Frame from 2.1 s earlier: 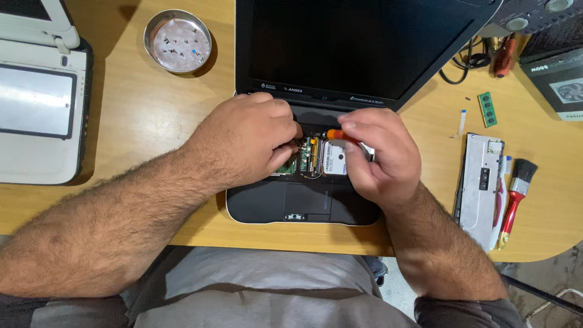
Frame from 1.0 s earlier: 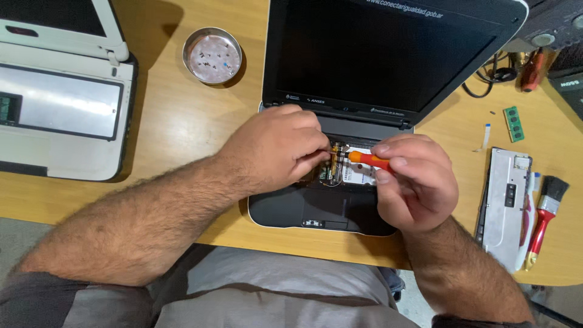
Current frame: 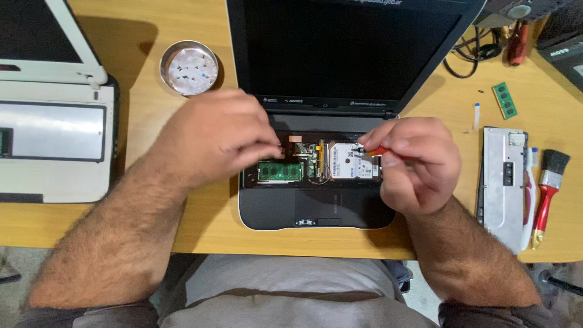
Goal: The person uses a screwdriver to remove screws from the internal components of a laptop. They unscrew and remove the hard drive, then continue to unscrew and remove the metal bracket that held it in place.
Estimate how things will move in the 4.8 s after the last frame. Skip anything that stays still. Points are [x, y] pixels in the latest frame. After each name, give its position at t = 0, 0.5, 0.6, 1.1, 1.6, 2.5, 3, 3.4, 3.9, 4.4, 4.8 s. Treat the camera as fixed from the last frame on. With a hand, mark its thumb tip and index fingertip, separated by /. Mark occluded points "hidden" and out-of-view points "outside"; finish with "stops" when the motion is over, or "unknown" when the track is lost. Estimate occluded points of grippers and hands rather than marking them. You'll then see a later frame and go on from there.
orange and red screwdriver: [378, 151] [385, 169] [395, 171] [399, 162] [362, 173] [331, 179] [336, 187] [330, 179] [329, 178] [335, 177] [340, 176]
left hand: [282, 155]/[276, 145] [293, 171]/[293, 163] [290, 162]/[287, 153] [215, 84]/[210, 82] [173, 87]/[174, 86] [289, 184]/[285, 176] [313, 196]/[308, 184] [305, 185]/[297, 174] [299, 173]/[298, 168] [328, 188]/[337, 182] [338, 189]/[330, 179]
right hand: [393, 154]/[398, 146] [369, 162]/[368, 158] [381, 160]/[377, 154] [381, 154]/[380, 151] [369, 173]/[367, 165] [336, 184]/[332, 178] [333, 202]/[324, 182] [340, 184]/[334, 175] [337, 189]/[330, 186] [334, 188]/[328, 186] [343, 198]/[331, 192]

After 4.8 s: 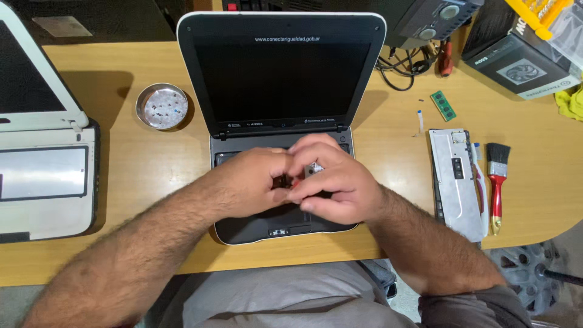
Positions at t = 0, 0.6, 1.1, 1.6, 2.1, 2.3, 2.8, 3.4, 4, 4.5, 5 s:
orange and red screwdriver: [295, 182] hidden hidden hidden hidden hidden [291, 186] [294, 183] [291, 192] [303, 181] [309, 171]
left hand: [301, 196]/[293, 188] [293, 197]/[278, 193] [295, 199]/[286, 198] [301, 202]/[298, 189] [300, 198]/[292, 187] [301, 202]/[291, 193] [302, 202]/[297, 187] [300, 193]/[295, 178] [295, 196]/[290, 175] [276, 181]/[272, 179] [288, 179]/[286, 177]
right hand: [300, 201]/[289, 198] [305, 188]/[287, 197] [304, 194]/[290, 199] [298, 200]/[291, 198] [291, 203]/[290, 198] [297, 195]/[284, 193] [298, 196]/[292, 193] [293, 200]/[289, 195] [295, 192]/[282, 187] [312, 181]/[300, 175] [325, 174]/[321, 167]

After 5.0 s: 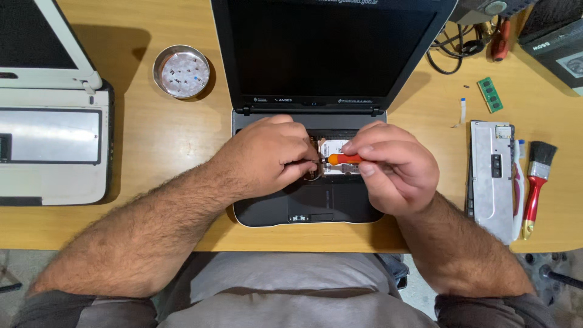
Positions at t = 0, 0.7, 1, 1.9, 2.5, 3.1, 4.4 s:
orange and red screwdriver: [346, 159] [381, 135] [411, 129] [398, 134] stops
left hand: [315, 163]/[312, 161] [184, 77]/[176, 63] [195, 73]/[197, 78] [290, 167]/[286, 163] [291, 169]/[288, 162] [291, 172]/[290, 162] [291, 174]/[292, 163]
right hand: [364, 163]/[360, 154] [398, 143]/[405, 130] [415, 126]/[423, 121] [391, 129]/[395, 132] [381, 147]/[387, 128] [387, 132]/[397, 123] [396, 139]/[413, 136]

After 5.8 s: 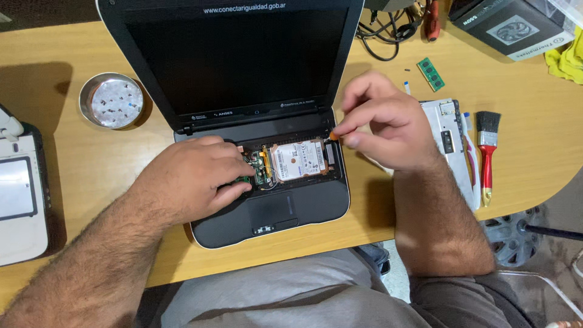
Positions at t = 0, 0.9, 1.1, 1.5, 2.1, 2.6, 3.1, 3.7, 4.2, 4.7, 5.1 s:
orange and red screwdriver: [338, 135] [338, 130] [340, 124] [340, 125] [340, 128] [334, 131] [334, 130] [342, 124] [324, 141] [299, 153] [304, 148]
small screw: hidden hidden hidden hidden hidden hidden hidden hidden [281, 163] [263, 172] hidden
left hand: [249, 186]/[249, 175] [244, 180]/[250, 160] [201, 134]/[214, 115] [190, 127]/[199, 109] [192, 123]/[202, 109] [203, 131]/[212, 121] [215, 137]/[220, 128] [227, 145]/[230, 140] [261, 177]/[267, 151] [263, 179]/[267, 173] [169, 131]/[184, 127]
right hand: [341, 137]/[338, 129] [345, 123]/[337, 123] [339, 119]/[337, 109] [338, 124]/[340, 111] [358, 120]/[336, 122] [342, 123]/[335, 122] [332, 125]/[333, 120] [344, 116]/[328, 107] [335, 132]/[338, 123] [314, 146]/[315, 138] [319, 143]/[324, 132]

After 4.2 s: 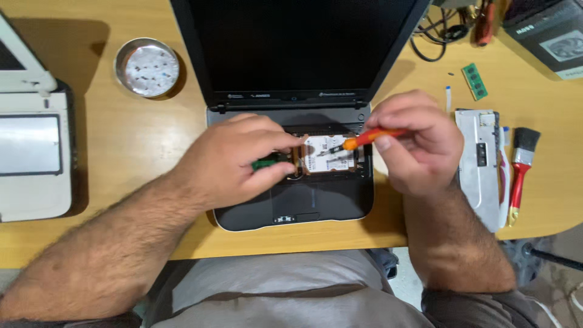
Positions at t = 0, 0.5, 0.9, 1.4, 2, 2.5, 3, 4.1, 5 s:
orange and red screwdriver: [364, 138] [337, 147] [343, 143] [403, 122] [386, 158] [382, 160] stops
small screw: [315, 156] [293, 162] hidden hidden hidden hidden hidden hidden hidden
left hand: [291, 167]/[301, 141] [293, 170]/[297, 164] [207, 108]/[221, 106] [126, 57]/[129, 58] [270, 170]/[270, 162] [270, 166]/[271, 157] [270, 167]/[271, 158] [271, 170]/[272, 161] [280, 173]/[283, 167]
right hand: [378, 131]/[383, 121] [353, 142]/[356, 134] [360, 140]/[367, 129] [406, 120]/[443, 106] [374, 162]/[384, 154] [370, 166]/[378, 159] [369, 190]/[383, 172] [392, 164]/[377, 160] [402, 161]/[384, 163]

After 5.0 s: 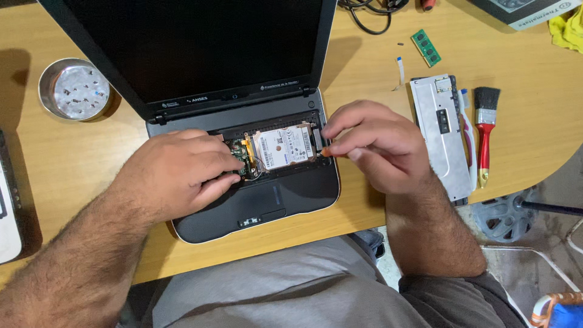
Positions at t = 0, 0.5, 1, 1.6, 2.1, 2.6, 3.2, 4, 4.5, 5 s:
orange and red screwdriver: [332, 151] [337, 147] [337, 151] [334, 149] [336, 146] [336, 147] [330, 150] [331, 150] [334, 146] [344, 140]
left hand: [237, 175]/[239, 169] [235, 177]/[238, 168] [235, 176]/[237, 169] [240, 187]/[246, 157] [246, 226]/[250, 162] [238, 187]/[233, 176] [237, 185]/[232, 173] [237, 185]/[234, 170] [235, 185]/[235, 172] [244, 185]/[248, 166]
right hand: [349, 145]/[332, 150] [343, 148]/[343, 138] [338, 164]/[345, 150] [359, 136]/[341, 148] [351, 139]/[340, 139] [356, 139]/[338, 140] [332, 166]/[336, 151] [338, 157]/[334, 144] [345, 143]/[342, 135] [364, 138]/[368, 130]

